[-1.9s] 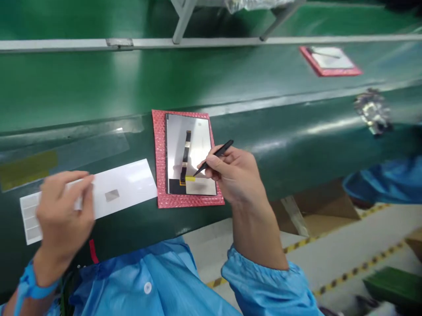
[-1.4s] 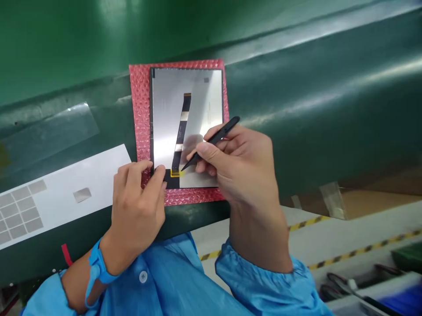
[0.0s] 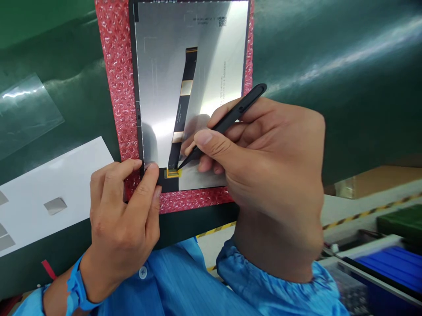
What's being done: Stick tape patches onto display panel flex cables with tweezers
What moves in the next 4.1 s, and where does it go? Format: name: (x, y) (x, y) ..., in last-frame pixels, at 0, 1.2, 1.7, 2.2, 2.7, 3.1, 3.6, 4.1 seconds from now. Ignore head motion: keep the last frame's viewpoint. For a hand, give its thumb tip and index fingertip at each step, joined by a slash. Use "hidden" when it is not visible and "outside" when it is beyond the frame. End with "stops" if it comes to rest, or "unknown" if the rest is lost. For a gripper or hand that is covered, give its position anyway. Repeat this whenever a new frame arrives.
black tweezers: (222, 126) (245, 123) (252, 125) (233, 146) (60, 188) (56, 194) (242, 131) (219, 136)
grey tape patch: (55, 206) (55, 206) (55, 206) (55, 206) (55, 206) (60, 219) (191, 167) (175, 178)
left hand: (148, 188)/(155, 167) (172, 196)/(182, 171) (185, 205)/(176, 173) (44, 240)/(34, 220) (66, 225)/(47, 204) (66, 224)/(47, 203) (89, 223)/(90, 206) (147, 189)/(150, 166)
right hand: (182, 125)/(208, 134) (206, 123)/(225, 132) (217, 122)/(235, 131) (189, 138)/(211, 141) (42, 193)/(62, 182) (29, 200)/(60, 186) (213, 127)/(232, 128) (190, 135)/(207, 138)

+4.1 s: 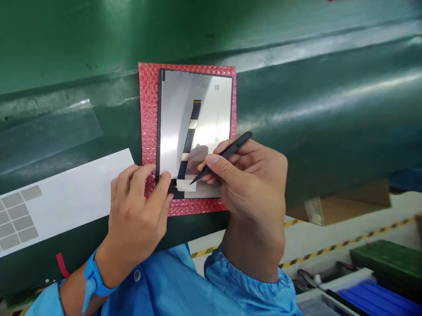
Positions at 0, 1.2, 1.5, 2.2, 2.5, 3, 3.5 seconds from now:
black tweezers: (222, 156) (223, 157) (223, 157) (238, 156) (243, 156) (242, 156) (235, 158)
left hand: (162, 193)/(167, 174) (164, 196)/(179, 186) (164, 196)/(178, 186) (167, 198)/(178, 183) (186, 204)/(187, 179) (187, 208)/(187, 179) (190, 211)/(183, 181)
right hand: (202, 153)/(213, 157) (198, 154)/(210, 158) (199, 154)/(210, 157) (216, 153)/(228, 155) (221, 152)/(231, 154) (221, 151)/(230, 155) (218, 151)/(227, 155)

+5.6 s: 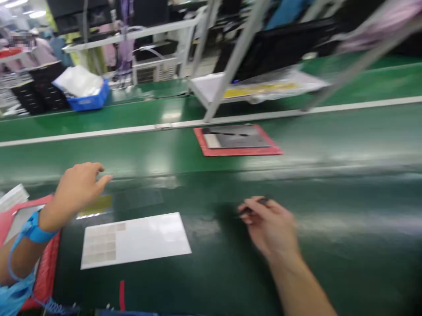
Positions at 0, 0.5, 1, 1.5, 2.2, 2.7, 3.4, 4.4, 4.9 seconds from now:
black tweezers: (253, 206) (265, 202) (267, 192) (344, 216) (327, 234) (288, 252) (293, 254) (138, 200) (132, 193)
display panel on pink bubble wrap: (235, 138) (245, 127) (243, 119) (281, 190) (248, 224) (225, 219) (229, 222) (228, 229) (228, 229)
left hand: (113, 174)/(106, 173) (220, 127)/(214, 122) (224, 114)/(225, 111) (242, 182)/(243, 184) (224, 231)/(214, 232) (214, 231)/(201, 230) (205, 224)/(191, 229) (116, 214)/(115, 203) (120, 214)/(119, 202)
right hand: (248, 201)/(256, 207) (255, 191)/(257, 199) (262, 184)/(264, 189) (347, 208)/(353, 216) (329, 217)/(336, 231) (276, 227)/(284, 242) (275, 235)/(280, 247) (128, 196)/(136, 199) (126, 189)/(133, 191)

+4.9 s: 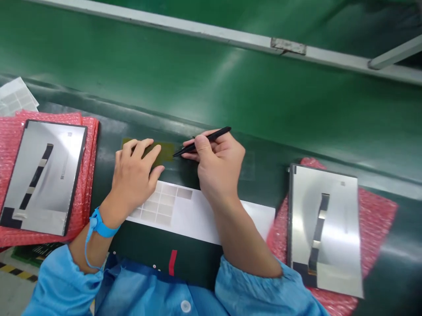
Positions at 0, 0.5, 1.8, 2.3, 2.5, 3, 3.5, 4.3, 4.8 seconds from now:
black tweezers: (202, 141) (200, 140) outside outside outside outside (417, 251) outside outside
small yellow tape patch: hidden hidden (356, 257) (329, 263) (316, 257) (316, 256) (310, 254) (315, 255) (313, 258)
left hand: (159, 166)/(161, 149) (156, 164)/(161, 150) (270, 236)/(311, 236) (321, 266)/(338, 245) (318, 267)/(351, 247) (316, 266)/(337, 243) (317, 266)/(326, 248) (321, 269)/(333, 260) (322, 279)/(342, 261)
right hand: (197, 132)/(198, 139) (192, 131)/(194, 139) outside (421, 237)/(399, 246) (387, 232)/(400, 245) (390, 233)/(401, 245) (371, 230)/(398, 243) (381, 232)/(401, 245) outside

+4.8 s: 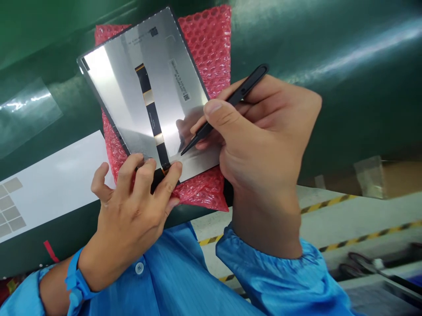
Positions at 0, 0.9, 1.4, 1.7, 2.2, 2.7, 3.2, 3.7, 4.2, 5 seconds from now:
black tweezers: (224, 109) (219, 124) outside outside outside outside (44, 182) (166, 141) (167, 136) (162, 136)
grey tape patch: hidden hidden (16, 244) (16, 244) (16, 244) (18, 242) (73, 215) (165, 180) (168, 178) (168, 177)
left hand: (171, 194)/(176, 167) (161, 217)/(145, 187) (37, 230)/(23, 210) (49, 233)/(29, 209) (52, 232)/(30, 209) (54, 231)/(29, 209) (25, 229)/(4, 218) (151, 202)/(150, 193) (151, 199)/(153, 182) (155, 200)/(159, 185)
right hand: (204, 105)/(208, 115) (206, 103)/(213, 116) outside/(25, 203) outside/(17, 212) (1, 217)/(22, 209) (3, 220)/(15, 216) (32, 168)/(83, 152) (152, 136)/(168, 134) (155, 133)/(174, 125) (150, 136)/(171, 126)

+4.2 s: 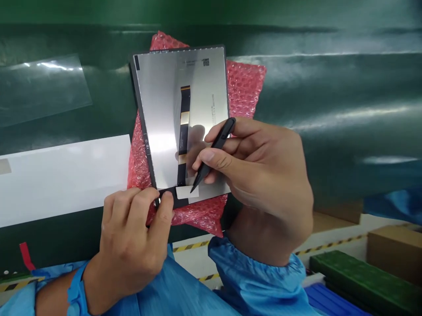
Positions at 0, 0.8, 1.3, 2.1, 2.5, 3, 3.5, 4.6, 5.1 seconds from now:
black tweezers: (213, 154) (209, 153) (210, 154) (211, 153) (219, 150) (234, 149) (237, 150) (270, 112) (270, 112)
display panel on pink bubble wrap: (184, 126) (184, 126) (184, 126) (184, 126) (184, 126) (184, 126) (184, 126) (170, 136) (147, 167)
grey tape patch: (187, 192) (186, 191) (186, 191) (186, 190) (187, 189) (187, 189) hidden hidden (132, 214)
left hand: (158, 209)/(168, 193) (163, 211)/(174, 197) (163, 210)/(174, 197) (161, 207)/(175, 193) (160, 205)/(176, 191) (177, 212)/(186, 187) (184, 214)/(181, 182) (168, 112)/(160, 114) unknown
right hand: (192, 147)/(210, 145) (186, 149)/(207, 145) (189, 150)/(207, 145) (188, 148)/(207, 145) (200, 148)/(217, 143) (210, 140)/(226, 137) (208, 137)/(218, 137) (175, 111)/(185, 128) (175, 132)/(168, 137)

